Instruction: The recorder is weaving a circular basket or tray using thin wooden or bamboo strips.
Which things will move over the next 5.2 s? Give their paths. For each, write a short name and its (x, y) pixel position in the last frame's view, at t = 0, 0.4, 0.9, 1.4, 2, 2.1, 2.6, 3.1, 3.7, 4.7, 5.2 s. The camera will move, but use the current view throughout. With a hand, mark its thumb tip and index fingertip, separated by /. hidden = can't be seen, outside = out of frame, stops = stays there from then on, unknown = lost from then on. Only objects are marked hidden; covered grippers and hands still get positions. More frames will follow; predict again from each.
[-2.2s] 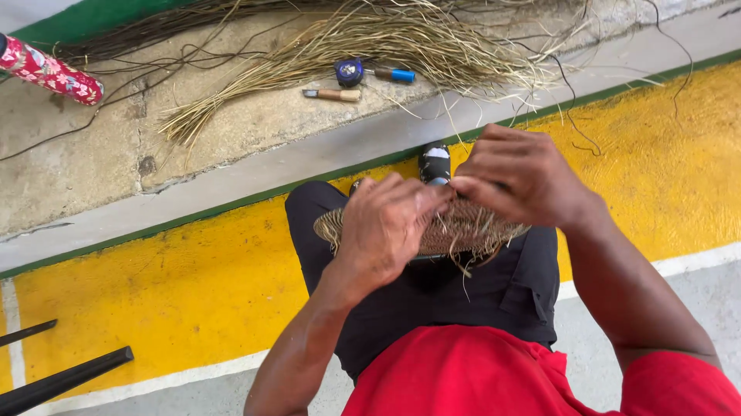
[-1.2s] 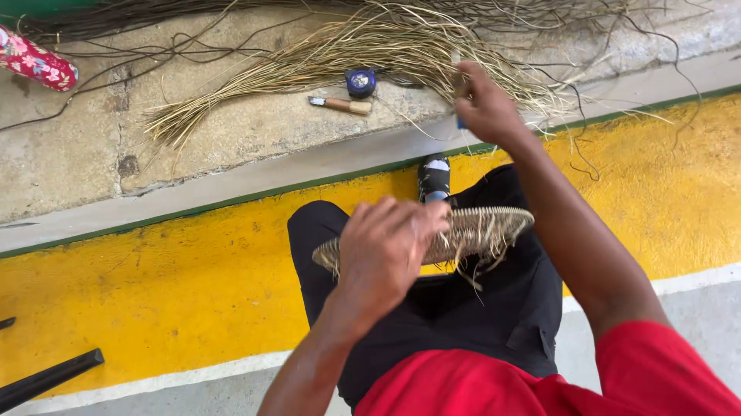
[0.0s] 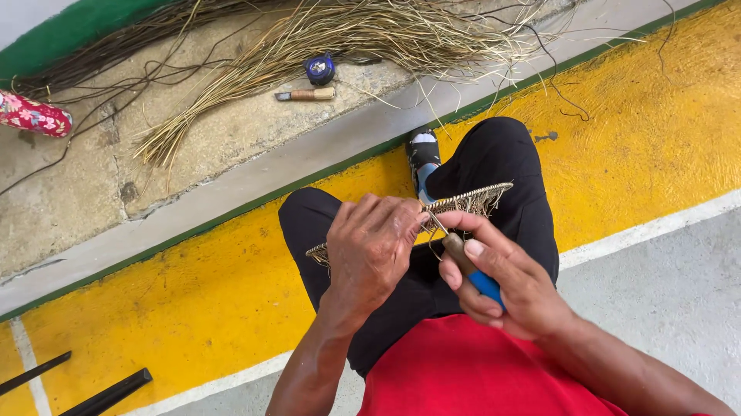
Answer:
round woven tray: (411, 220) (413, 226) (406, 241) (386, 219) (379, 220) (380, 219) (364, 206) (361, 209) (376, 214) (393, 227) (399, 221)
blue-handled awl: (472, 268) (470, 268) (495, 271) (475, 303) (487, 298) stops
long thin pale weaving strip: hidden hidden hidden hidden hidden hidden hidden hidden hidden (344, 172) (377, 135)
left hand: (422, 220)/(418, 206) (424, 229)/(422, 214) (436, 228)/(426, 220) (417, 186)/(407, 168) (416, 198)/(411, 189) (420, 202)/(411, 188) (406, 193)/(396, 172) (405, 183)/(394, 171) (416, 183)/(407, 170) (396, 158)/(395, 122) (384, 142)/(400, 140)
right hand: (475, 243)/(443, 223) (471, 248)/(444, 228) (488, 259)/(456, 227) (480, 310)/(473, 299) (493, 105)/(486, 112) (433, 45)/(435, 56) (382, 5)/(378, 6) (361, 13)/(363, 12) outside (419, 148)/(411, 135) outside

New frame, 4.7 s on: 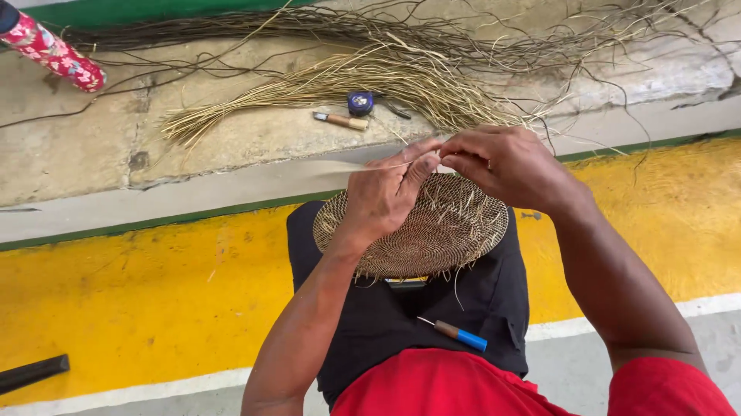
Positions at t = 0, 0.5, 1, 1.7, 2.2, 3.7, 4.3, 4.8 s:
round woven tray: (411, 225) (416, 223) (421, 223) (407, 221) (406, 218) (407, 229) (407, 250) (402, 254)
long thin pale weaving strip: (382, 168) (405, 155) (326, 151) (451, 317) (439, 312) (433, 347) (448, 372) (452, 353)
left hand: (435, 162)/(434, 140) (427, 149)/(433, 157) (431, 149)/(433, 157) (432, 158)/(429, 155) (432, 160)/(431, 158) (435, 188)/(436, 180) (425, 258)/(428, 243) (417, 285)/(430, 266)
right hand: (451, 163)/(446, 152) (704, 129)/(703, 131) unknown

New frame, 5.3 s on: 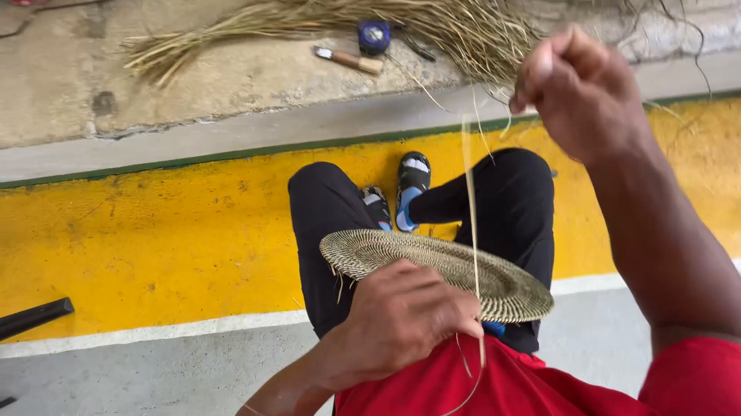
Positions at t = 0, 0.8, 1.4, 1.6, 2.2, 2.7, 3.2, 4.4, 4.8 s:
round woven tray: (435, 275) (417, 261) (473, 290) (490, 290) (495, 297) stops
small wooden-handled knife: (348, 60) (362, 78) (575, 186) (561, 200) (583, 189) (578, 184) (592, 178) (585, 173) (648, 142)
long thin pale weaving strip: (479, 312) (441, 276) (501, 358) (504, 362) (506, 368) (503, 368) (502, 370) (500, 375) (497, 377)
left hand: (473, 327)/(474, 310) (432, 243)/(433, 252) (527, 231)/(515, 238) (535, 237)/(524, 241) (534, 240)/(523, 242) (531, 239)/(521, 241) (526, 241)/(516, 243) (522, 240)/(513, 242) (518, 242)/(507, 247)
right hand: (531, 82)/(523, 83) (365, 81)/(361, 65) (582, 185)/(556, 175) (562, 198)/(548, 178) (583, 190)/(572, 174) (579, 181)/(568, 167) (597, 173)/(584, 150) (586, 173)/(576, 156) (666, 126)/(658, 114)

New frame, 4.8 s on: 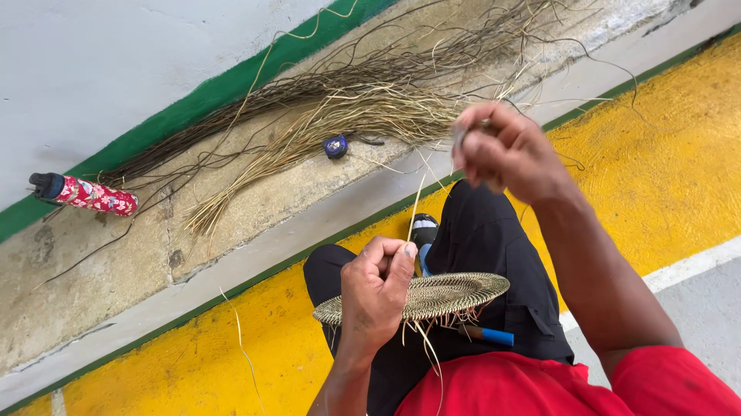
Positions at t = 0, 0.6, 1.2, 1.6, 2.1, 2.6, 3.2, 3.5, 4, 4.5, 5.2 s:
round woven tray: (411, 298) (411, 300) (410, 300) (409, 301) (406, 302) (407, 301) (409, 301) (408, 299) (404, 300) (398, 298) (348, 292)
small wooden-handled knife: (469, 142) (435, 197) (427, 218) (425, 217) (434, 195) (438, 196) (443, 194) (453, 188) (502, 168) (447, 211) (336, 173)
long thin pale weaving strip: (438, 363) (436, 359) (437, 359) (436, 359) (436, 360) (436, 360) (436, 361) (436, 362) (432, 365) (433, 359) (383, 333)
left hand: (411, 248)/(413, 255) (409, 251)/(417, 265) (408, 249)/(416, 258) (408, 251)/(416, 260) (409, 252)/(418, 262) (410, 255)/(418, 267) (410, 258)/(418, 269) (409, 257)/(418, 269) (410, 258)/(417, 268) (420, 242)/(418, 244) (388, 255)/(381, 249)
right hand: (472, 128)/(468, 122) (435, 199)/(424, 184) (432, 216)/(416, 200) (428, 216)/(418, 201) (436, 198)/(426, 183) (440, 198)/(428, 181) (445, 196)/(436, 186) (455, 191)/(443, 185) (501, 185)/(480, 182) (451, 210)/(442, 208) (331, 180)/(325, 170)

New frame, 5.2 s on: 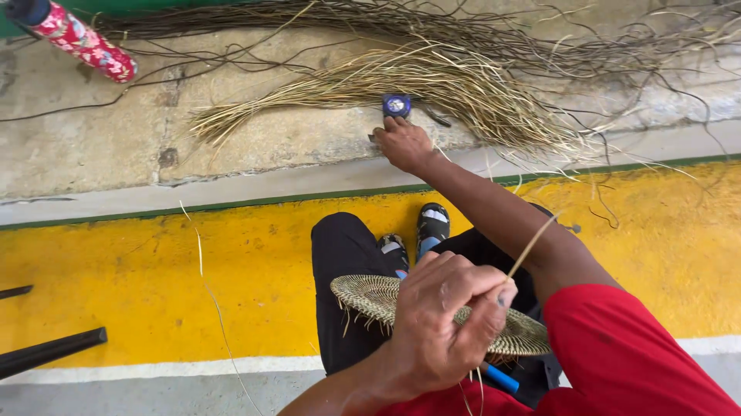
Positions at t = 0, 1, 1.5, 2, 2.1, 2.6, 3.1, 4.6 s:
round woven tray: (440, 315) (444, 272) (456, 287) (455, 284) (450, 279) (461, 270) stops
long thin pale weaving strip: (480, 387) (430, 409) (450, 404) (467, 389) (475, 375) (480, 360) (487, 365) (520, 355)
left hand: (509, 294)/(503, 283) (492, 267)/(499, 251) (488, 269)/(509, 259) (489, 267)/(507, 257) (486, 262)/(501, 255) (483, 235)/(493, 230) (481, 237)/(493, 225) (481, 250)/(497, 243)
right hand: (382, 144)/(378, 130) (508, 270)/(503, 254) (513, 221)/(486, 231) unknown

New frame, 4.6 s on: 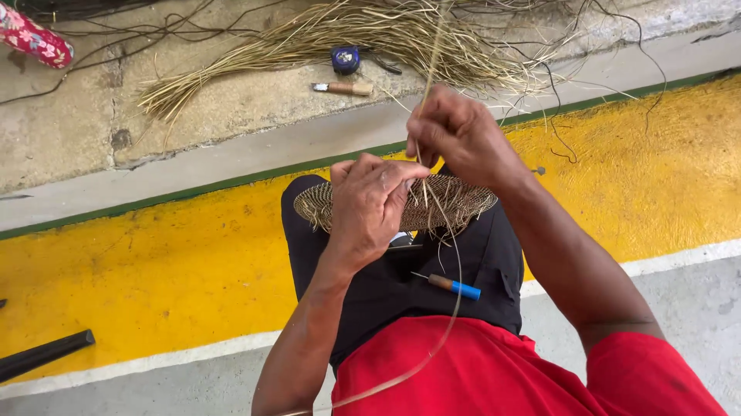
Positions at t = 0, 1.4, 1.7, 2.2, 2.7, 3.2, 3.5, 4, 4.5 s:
blue-handled awl: (453, 287) (453, 287) (453, 287) (453, 287) (453, 287) (453, 287) (453, 287) (463, 278) (466, 222)
long thin pale weaving strip: (459, 272) (437, 263) (442, 256) (441, 250) (443, 251) (446, 253) (453, 250) (468, 240) (443, 240)
left hand: (412, 182)/(424, 171) (416, 173)/(407, 154) (421, 172)/(419, 157) (421, 178)/(418, 155) (421, 178)/(418, 155) (408, 180)/(424, 156) (406, 167)/(420, 147) (408, 177)/(432, 152) (423, 191)/(405, 180)
right hand: (410, 128)/(416, 133) (632, 0)/(591, 43) outside (435, 185)/(440, 179) (429, 184)/(435, 178) (429, 179)/(432, 169) (483, 194)/(493, 193) (471, 284)/(467, 263) (448, 226)/(439, 194)

